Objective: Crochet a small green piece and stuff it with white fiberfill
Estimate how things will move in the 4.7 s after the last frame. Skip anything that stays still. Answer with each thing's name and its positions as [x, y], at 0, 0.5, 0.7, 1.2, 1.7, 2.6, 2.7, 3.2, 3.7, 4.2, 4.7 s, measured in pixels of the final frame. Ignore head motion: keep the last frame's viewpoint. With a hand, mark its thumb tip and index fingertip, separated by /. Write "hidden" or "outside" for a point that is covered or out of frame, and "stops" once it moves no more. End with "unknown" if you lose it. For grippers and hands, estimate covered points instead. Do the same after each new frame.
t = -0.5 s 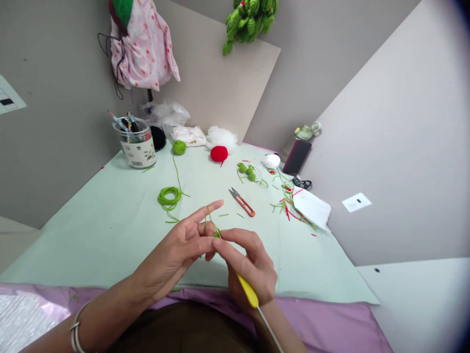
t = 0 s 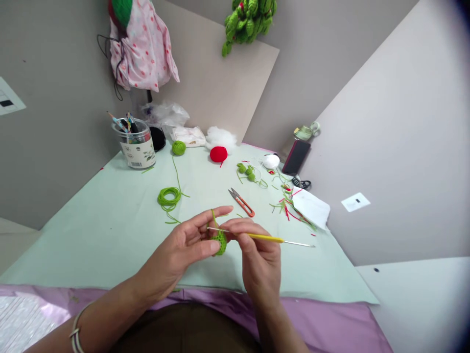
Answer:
yellow-handled crochet hook: [261, 237] [255, 256] [263, 251] [261, 241] [267, 234] [262, 228] [259, 234] [265, 223] [273, 250] [271, 235] [266, 250]
small green crochet piece: [220, 243] [218, 240] [219, 241] [217, 246] [210, 244] [211, 244] [220, 242] [216, 241] [212, 235] stops
left hand: [223, 235]/[228, 206] [220, 227]/[226, 206] [223, 231]/[224, 200] [223, 245]/[230, 201] [213, 239]/[225, 204] [215, 236]/[230, 209] [224, 241]/[228, 207] [221, 239]/[224, 207] [218, 234]/[221, 207] [216, 227]/[222, 205] [215, 221]/[225, 207]
right hand: [243, 232]/[233, 232] [229, 237]/[220, 228] [236, 236]/[226, 231] [238, 236]/[226, 234] [253, 232]/[242, 234] [252, 227]/[243, 232] [242, 230]/[234, 231] [254, 222]/[244, 230] [245, 243]/[231, 242] [251, 231]/[239, 231] [237, 236]/[232, 230]

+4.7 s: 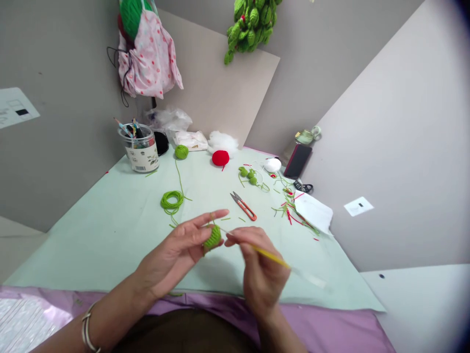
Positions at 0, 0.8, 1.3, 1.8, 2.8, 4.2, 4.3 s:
yellow-handled crochet hook: [268, 255] [360, 233] [275, 223] [277, 228] [283, 232] [252, 298] [271, 293]
small green crochet piece: [213, 237] [375, 280] [267, 253] [258, 247] [240, 242] [234, 239] [234, 246]
loose coil of green yarn: [172, 201] [158, 208] [172, 192] stops
left hand: [217, 225]/[227, 211] [161, 139]/[164, 162] [230, 179]/[209, 206] unknown
right hand: [240, 241]/[234, 235] [378, 262]/[383, 268] [273, 227]/[267, 237] [273, 227]/[263, 234] [270, 228]/[260, 230] [238, 256]/[234, 247] [244, 255]/[240, 246]

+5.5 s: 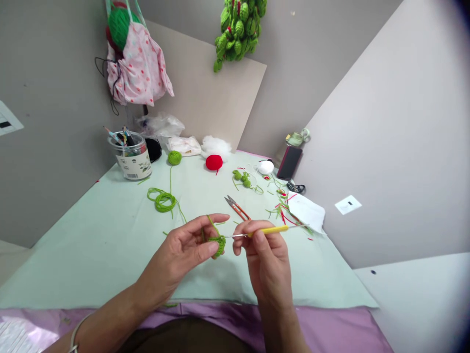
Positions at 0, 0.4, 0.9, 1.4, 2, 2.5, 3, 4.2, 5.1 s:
yellow-handled crochet hook: [269, 230] [259, 243] [266, 231] [232, 294] [241, 277] [259, 235] [267, 238] [262, 269] [234, 293]
left hand: [221, 239]/[227, 218] [226, 250]/[225, 208] [217, 244]/[220, 212] [221, 242]/[219, 206] [221, 236]/[221, 208] [216, 237]/[223, 215] [215, 242]/[220, 215] [210, 240]/[217, 237] [220, 240]/[209, 202]
right hand: [256, 230]/[245, 234] [239, 240]/[229, 240] [253, 232]/[241, 239] [223, 257]/[212, 250] [225, 245]/[215, 238] [238, 231]/[229, 232] [250, 236]/[235, 241] [236, 255]/[222, 249] [226, 254]/[213, 247]

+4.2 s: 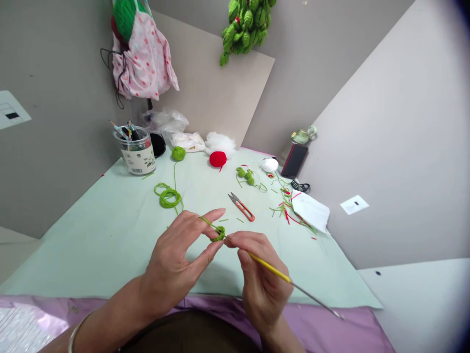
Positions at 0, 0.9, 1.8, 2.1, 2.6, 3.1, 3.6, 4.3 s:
yellow-handled crochet hook: [269, 267] [240, 289] [246, 280] [271, 235] [264, 225] [270, 279] [266, 236] [258, 237]
small green crochet piece: [219, 234] [223, 235] [223, 244] [216, 241] [220, 245] [216, 237] [219, 247] [226, 247]
left hand: [215, 236]/[222, 233] [226, 236]/[214, 198] [228, 233]/[228, 208] [219, 230]/[226, 212] [224, 244]/[227, 213] [220, 240]/[221, 205] [221, 237]/[227, 213] [224, 242]/[228, 216]
right hand: [241, 252]/[228, 245] [231, 251]/[219, 243] [232, 244]/[221, 239] [253, 233]/[241, 232] [254, 224]/[244, 233] [238, 251]/[223, 246] [252, 234]/[241, 235] [246, 233]/[237, 234]

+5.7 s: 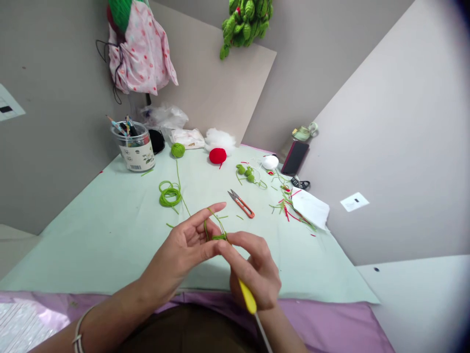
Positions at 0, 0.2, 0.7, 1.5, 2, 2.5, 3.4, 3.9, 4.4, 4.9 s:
yellow-handled crochet hook: [246, 292] [271, 275] [266, 240] [265, 228] [269, 225] [237, 292] [270, 232] [265, 221] [262, 293] [260, 236]
left hand: [229, 240]/[226, 205] [226, 238]/[226, 203] [226, 238]/[230, 212] [223, 239]/[229, 214] [221, 242]/[225, 212] [222, 233]/[224, 206] [218, 230]/[226, 213] [222, 240]/[228, 215] [222, 235]/[221, 204] [218, 233]/[225, 212]
right hand: [227, 252]/[221, 244] [240, 250]/[234, 243] [243, 234]/[235, 233] [248, 226]/[239, 227] [255, 224]/[243, 232] [228, 251]/[213, 246] [254, 231]/[242, 232] [254, 221]/[244, 230] [231, 251]/[218, 246] [244, 231]/[234, 231]

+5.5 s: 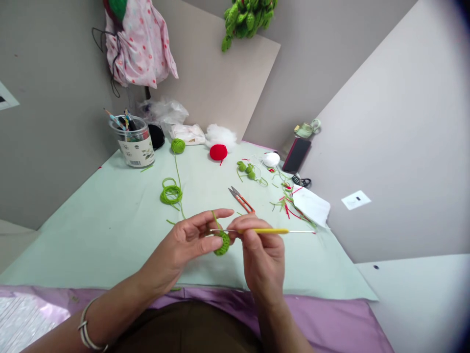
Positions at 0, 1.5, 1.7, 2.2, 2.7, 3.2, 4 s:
yellow-handled crochet hook: [266, 231] [281, 240] [281, 248] [276, 250] [263, 300] [261, 289] [260, 286]
small green crochet piece: [222, 243] [217, 237] [218, 234] [214, 231] [215, 233] [216, 230] [217, 237]
left hand: [222, 233]/[228, 211] [218, 241]/[228, 213] [219, 238]/[225, 213] [215, 235]/[224, 217] [221, 231]/[223, 212] [221, 227]/[221, 204] [222, 229]/[225, 202]
right hand: [248, 229]/[237, 229] [255, 237]/[242, 238] [254, 242]/[241, 240] [247, 243]/[233, 244] [231, 257]/[222, 250] [232, 251]/[222, 246] [235, 252]/[227, 243]

